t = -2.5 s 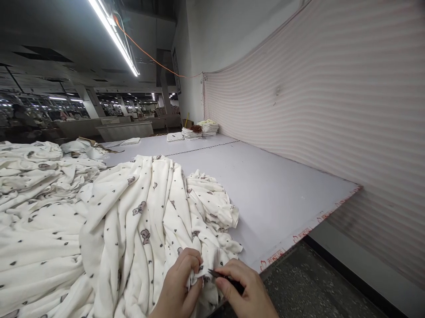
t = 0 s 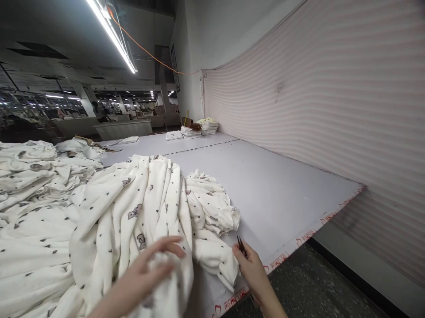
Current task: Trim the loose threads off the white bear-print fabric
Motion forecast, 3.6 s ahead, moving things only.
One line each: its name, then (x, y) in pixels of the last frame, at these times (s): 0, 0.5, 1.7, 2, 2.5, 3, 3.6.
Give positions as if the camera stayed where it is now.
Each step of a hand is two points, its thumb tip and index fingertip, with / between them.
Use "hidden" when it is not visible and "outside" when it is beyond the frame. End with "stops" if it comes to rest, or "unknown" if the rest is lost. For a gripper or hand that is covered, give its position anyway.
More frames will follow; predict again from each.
black thread snips: (242, 248) (230, 272) (227, 262) (219, 264) (225, 255) (218, 272) (226, 268)
left hand: (175, 255)/(177, 236) (201, 264)/(205, 264) (202, 257)/(201, 267) (201, 259)/(201, 265) (200, 258)/(202, 263) (199, 260)/(200, 258) (201, 262)/(205, 262)
right hand: (233, 244)/(232, 252) (222, 270)/(221, 256) (218, 258)/(218, 254) (207, 260)/(205, 268) (212, 254)/(214, 250) (208, 268)/(204, 261) (216, 264)/(212, 260)

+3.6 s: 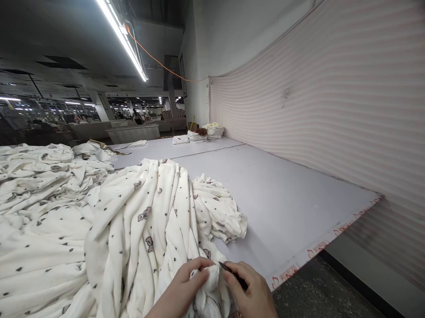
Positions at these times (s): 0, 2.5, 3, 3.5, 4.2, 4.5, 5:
black thread snips: (234, 276) (191, 252) (258, 245) (264, 249) (250, 248) (234, 258) (226, 263)
white bear-print fabric: (165, 242) (139, 223) (147, 231) (171, 236) stops
right hand: (225, 272)/(220, 267) (196, 254)/(186, 241) (253, 246)/(249, 247) (256, 250)/(250, 243) (242, 247)/(242, 250) (229, 257)/(225, 254) (218, 263)/(216, 252)

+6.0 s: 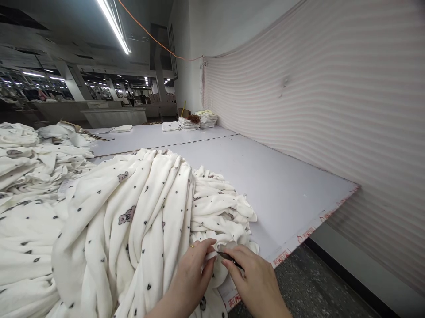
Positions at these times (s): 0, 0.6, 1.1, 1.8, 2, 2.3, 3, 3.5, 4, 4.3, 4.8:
black thread snips: (230, 260) (224, 254) (223, 257) (232, 256) (226, 261) (233, 265) (237, 261) (247, 273) (265, 268) (261, 263) (244, 264)
left hand: (210, 257)/(216, 243) (214, 248)/(213, 245) (211, 247)/(213, 245) (212, 251)/(210, 262) (216, 254)/(211, 266) (215, 250)/(210, 262) (221, 258)/(217, 268) (183, 217)/(181, 225) (228, 257)/(231, 253) (220, 258)/(210, 262) (221, 257)/(221, 255)
right hand: (226, 259)/(220, 253) (215, 250)/(212, 250) (215, 255)/(212, 252) (219, 250)/(217, 256) (220, 255)/(215, 259) (223, 262)/(221, 257) (229, 259)/(223, 259) (252, 278)/(245, 273) (249, 263)/(245, 256) (247, 253)/(243, 257) (230, 263)/(226, 264)

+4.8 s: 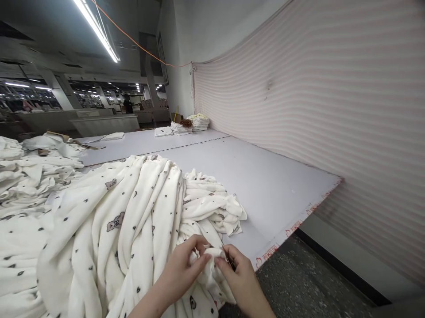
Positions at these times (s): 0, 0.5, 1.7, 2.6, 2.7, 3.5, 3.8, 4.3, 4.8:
black thread snips: (229, 259) (238, 268) (227, 281) (218, 268) (214, 266) (223, 263) (219, 263) (226, 249) (240, 232)
white bear-print fabric: (153, 238) (153, 237) (151, 237) (152, 233) (151, 233) (152, 232) (152, 233) (153, 231) (154, 226)
left hand: (207, 254)/(207, 252) (196, 271)/(200, 270) (194, 276)/(202, 270) (204, 252)/(202, 261) (204, 251)/(202, 263) (201, 251)/(201, 254) (204, 258)/(205, 259) (180, 237)/(178, 241) unknown
right hand: (215, 259)/(213, 261) (232, 265)/(232, 262) (221, 277)/(213, 271) (209, 260)/(207, 256) (205, 263)/(203, 259) (212, 260)/(210, 254) (205, 262)/(202, 265) (218, 249)/(216, 240) (230, 229)/(229, 237)

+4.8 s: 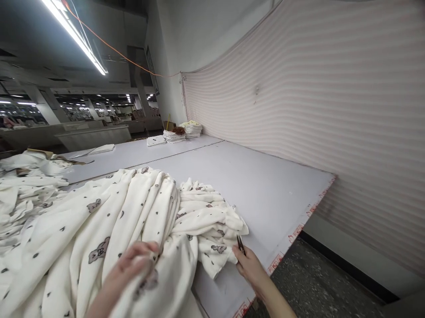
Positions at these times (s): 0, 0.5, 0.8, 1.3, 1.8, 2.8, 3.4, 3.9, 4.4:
black thread snips: (241, 246) (240, 245) (220, 268) (218, 272) (216, 266) (207, 263) (214, 265) (249, 237) (250, 281)
white bear-print fabric: (145, 251) (141, 254) (141, 255) (140, 255) (140, 254) (141, 250) (141, 245) (143, 245) (142, 264)
right hand: (230, 244)/(230, 253) (227, 243)/(227, 255) (216, 267)/(213, 261) (210, 271)/(205, 266) (208, 271)/(205, 260) (201, 260)/(200, 259) (208, 260)/(206, 257) (240, 234)/(238, 241) (234, 276)/(235, 279)

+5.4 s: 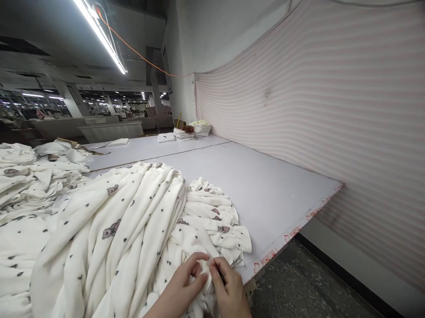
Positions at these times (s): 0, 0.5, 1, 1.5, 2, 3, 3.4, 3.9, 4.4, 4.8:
black thread snips: (219, 272) (222, 281) (219, 280) (249, 263) (234, 291) (242, 273) (230, 287) (230, 284) (212, 274) (211, 275)
left hand: (208, 271)/(210, 268) (202, 266)/(202, 273) (196, 288)/(201, 281) (176, 267)/(175, 279) (217, 266)/(219, 262) (204, 292)/(206, 288) (199, 282)/(204, 282) (202, 281)/(206, 283) (196, 266)/(199, 270) (194, 271)/(195, 272)
right hand: (211, 266)/(207, 271) (210, 276)/(209, 271) (213, 282)/(212, 275) (237, 253)/(239, 249) (227, 283)/(222, 282) (230, 265)/(226, 272) (223, 285)/(220, 277) (221, 283)/(220, 268) (202, 274)/(199, 267) (201, 267)/(200, 280)

